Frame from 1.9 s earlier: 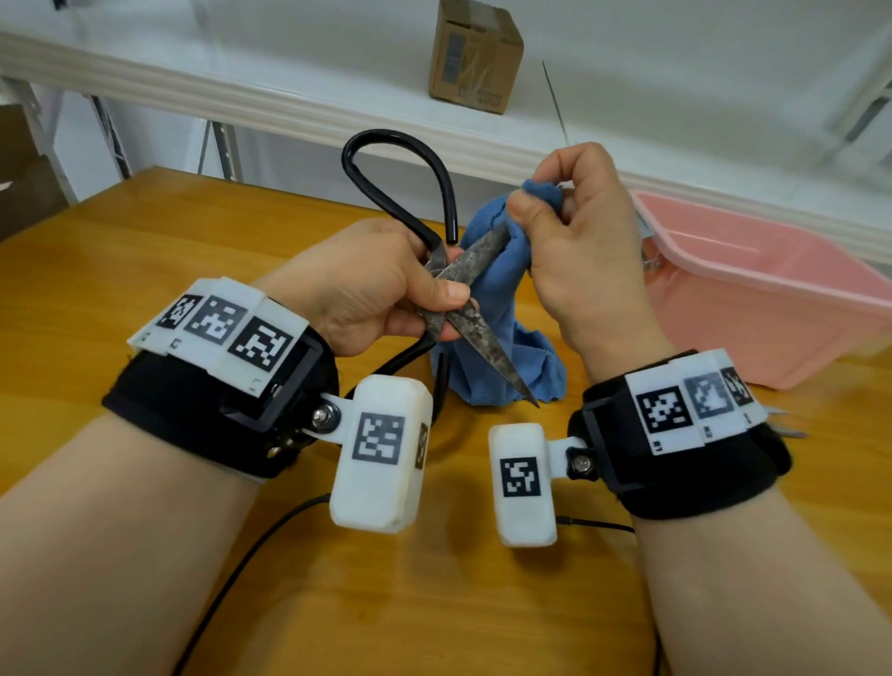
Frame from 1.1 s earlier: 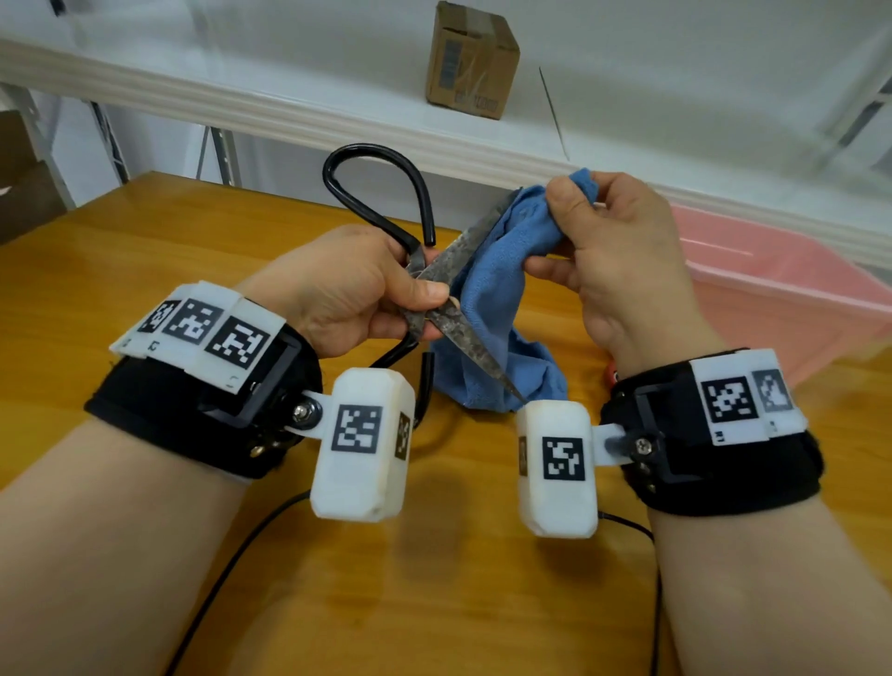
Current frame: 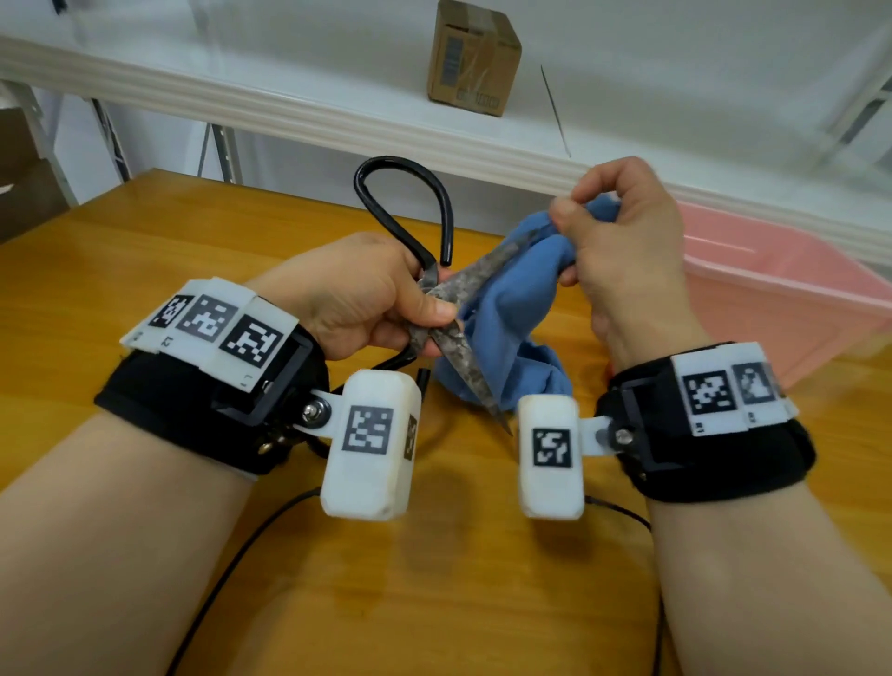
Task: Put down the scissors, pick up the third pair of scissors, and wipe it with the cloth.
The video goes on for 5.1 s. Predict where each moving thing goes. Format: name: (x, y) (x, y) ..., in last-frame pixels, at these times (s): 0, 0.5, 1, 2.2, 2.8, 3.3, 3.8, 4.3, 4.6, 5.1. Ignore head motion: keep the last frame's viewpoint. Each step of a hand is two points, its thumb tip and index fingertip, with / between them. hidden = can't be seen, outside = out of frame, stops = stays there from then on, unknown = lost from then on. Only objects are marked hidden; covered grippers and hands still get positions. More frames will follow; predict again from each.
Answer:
metal scissors with black loop handles: (436, 300) (412, 281) (424, 271) (430, 265) (457, 279) (466, 292) (432, 280) (417, 246) (440, 265) (448, 284)
blue cloth: (513, 304) (482, 285) (471, 333) (476, 319) (493, 298) (528, 299) (540, 282) (495, 285) (478, 266) (500, 285)
left hand: (449, 315)/(461, 292) (427, 292)/(439, 276) (437, 306)/(463, 275) (433, 289)/(454, 253) (453, 311)/(475, 273) (451, 321)/(462, 279) (427, 310)/(446, 277) (418, 268)/(434, 231) (440, 292)/(462, 260) (435, 308)/(447, 267)
right hand: (558, 205)/(576, 196) (494, 192)/(511, 174) (437, 267)/(429, 244) (441, 245)/(473, 208) (462, 249)/(506, 206) (529, 208)/(546, 205) (580, 187)/(585, 184) (496, 209)/(525, 190) (453, 226)/(490, 183) (499, 226)/(523, 209)

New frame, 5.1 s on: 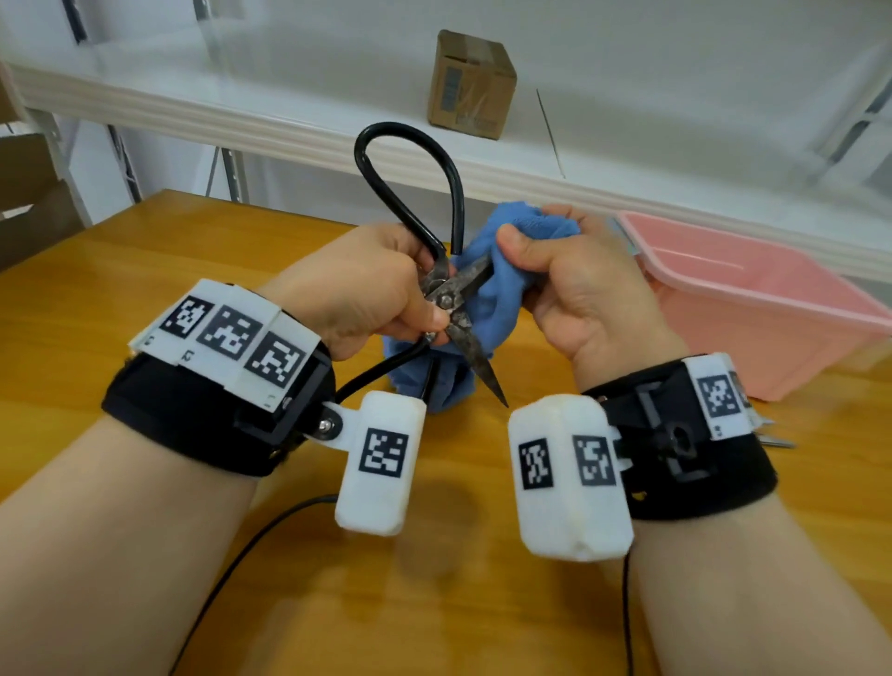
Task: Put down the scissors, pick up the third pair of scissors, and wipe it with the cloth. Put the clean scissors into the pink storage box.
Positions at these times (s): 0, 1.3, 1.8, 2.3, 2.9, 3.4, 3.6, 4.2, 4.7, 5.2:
metal scissors with black loop handles: (443, 300) (358, 220) (335, 158) (369, 170) (423, 188) (525, 174) (552, 148) (572, 168) (620, 114) (722, 177)
blue cloth: (493, 300) (548, 299) (493, 354) (480, 405) (501, 395) stops
left hand: (432, 322)/(442, 283) (366, 249)/(380, 213) (351, 193)/(360, 159) (387, 211)/(395, 175) (432, 235)/(432, 233) (366, 173)/(373, 174) (402, 221)/(418, 198) (483, 249)/(492, 203) (597, 120)/(626, 104) (684, 120)/(672, 131)
right hand: (492, 244)/(515, 228) (596, 190)/(637, 172) (517, 274)/(550, 251) (425, 358)/(431, 321) (498, 258)/(478, 275) (589, 222)/(566, 236) (589, 227)/(572, 235) (556, 204)/(574, 213) (605, 152)/(581, 124) (704, 186)/(696, 157)

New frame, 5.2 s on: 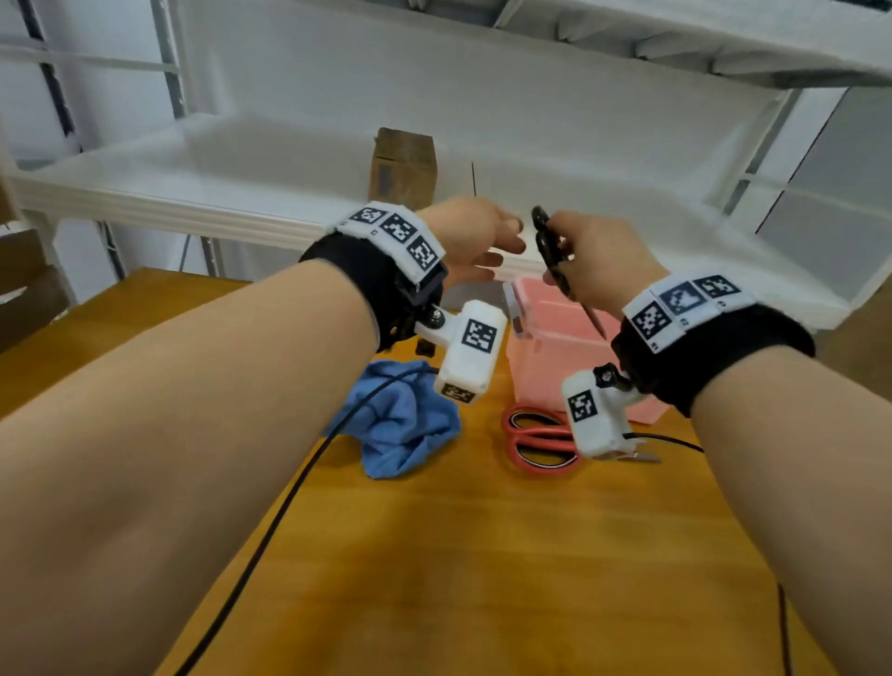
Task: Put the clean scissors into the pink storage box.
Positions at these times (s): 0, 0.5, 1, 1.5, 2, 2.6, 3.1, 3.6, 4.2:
metal scissors with black loop handles: (555, 265) (552, 311) (543, 325) hidden hidden hidden hidden (544, 326) (544, 326)
red-handled scissors: (560, 442) (560, 442) (560, 442) (560, 442) (546, 455) (545, 445) (528, 337) (594, 233) (558, 313)
left hand: (520, 228)/(522, 231) (528, 299)/(526, 287) (509, 299)/(526, 282) (497, 304)/(509, 303) (485, 373)/(502, 376) (485, 374)/(498, 374) (469, 354)/(484, 363) (490, 300)/(510, 311) (490, 297)/(510, 305)
right hand: (553, 267)/(547, 245) (569, 320)/(559, 320) (554, 323)/(556, 327) (534, 315)/(527, 318) (528, 448)/(519, 418) (538, 431)/(535, 422) (518, 297)/(504, 304) (601, 196)/(592, 194) (575, 313)/(562, 316)

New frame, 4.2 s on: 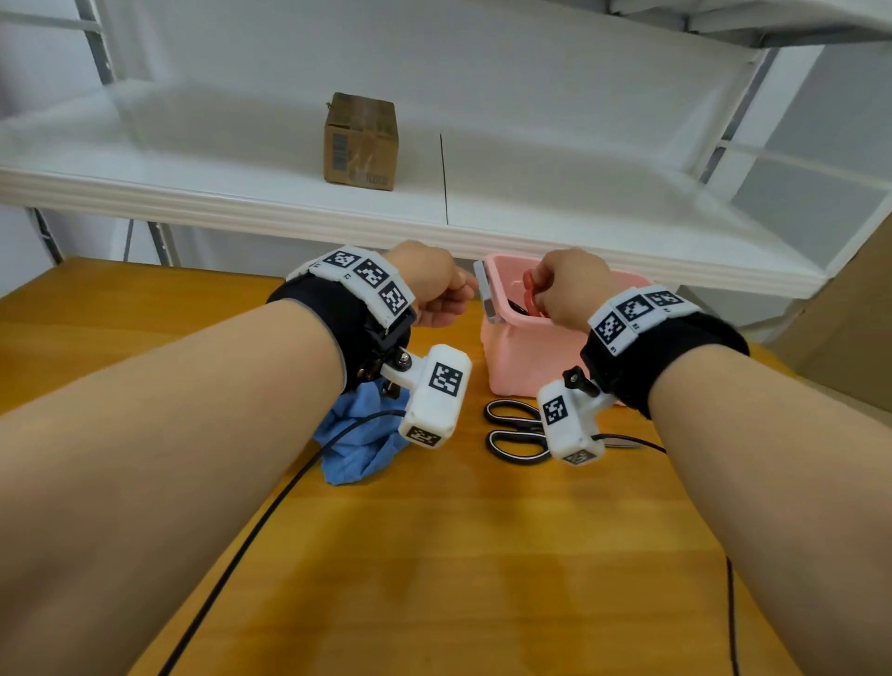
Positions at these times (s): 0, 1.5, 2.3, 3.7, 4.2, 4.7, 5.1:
red-handled scissors: (531, 294) (532, 313) stops
scissors with black and white handles: (532, 433) (532, 433) (533, 445) (510, 276) (575, 207) (568, 271) (559, 296)
left hand: (457, 280)/(478, 287) (457, 298)/(478, 307) (457, 345)/(481, 355) (439, 275)/(468, 283) (450, 284)/(477, 288) (467, 283)/(493, 286) (473, 277)/(497, 280)
right hand: (549, 293)/(537, 297) (548, 268)/(531, 267) (508, 440)/(521, 417) (514, 219)/(518, 213) (618, 169)/(617, 158) (567, 248)/(566, 232) (561, 297)/(563, 283)

